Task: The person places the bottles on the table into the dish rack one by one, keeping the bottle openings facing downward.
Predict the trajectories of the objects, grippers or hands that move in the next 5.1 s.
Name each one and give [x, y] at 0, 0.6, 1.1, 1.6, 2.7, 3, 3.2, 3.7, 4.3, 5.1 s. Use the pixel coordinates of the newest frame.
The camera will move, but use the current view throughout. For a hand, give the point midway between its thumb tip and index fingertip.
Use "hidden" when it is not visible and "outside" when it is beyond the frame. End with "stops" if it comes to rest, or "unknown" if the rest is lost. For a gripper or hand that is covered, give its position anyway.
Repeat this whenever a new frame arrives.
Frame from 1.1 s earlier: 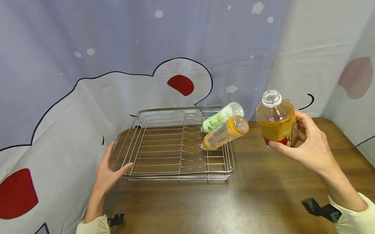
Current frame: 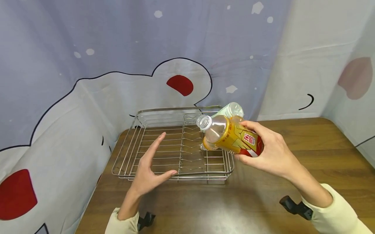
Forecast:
clear plastic bottle with a yellow and red label: [234, 136] [218, 150] [212, 157] [209, 161] [219, 159] [221, 160] [220, 161] [220, 159] [232, 143] [236, 143]
left hand: [169, 152] [183, 157] [189, 161] [192, 162] [197, 162] [200, 165] [200, 165] [199, 163] [167, 152] [121, 153]
right hand: [236, 140] [224, 151] [219, 156] [217, 158] [243, 154] [244, 154] [243, 154] [243, 153] [256, 140] [254, 137]

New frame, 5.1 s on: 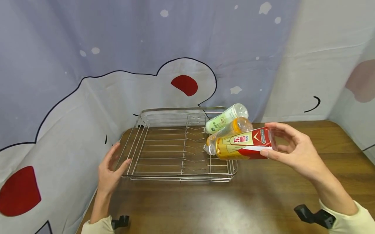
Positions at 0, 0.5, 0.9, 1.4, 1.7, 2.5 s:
clear plastic bottle with a yellow and red label: [241, 144] [239, 147] [237, 149] [231, 155] [229, 156] [227, 157]
right hand: [260, 138] [252, 141] [248, 143] [236, 149] [231, 150] [228, 153]

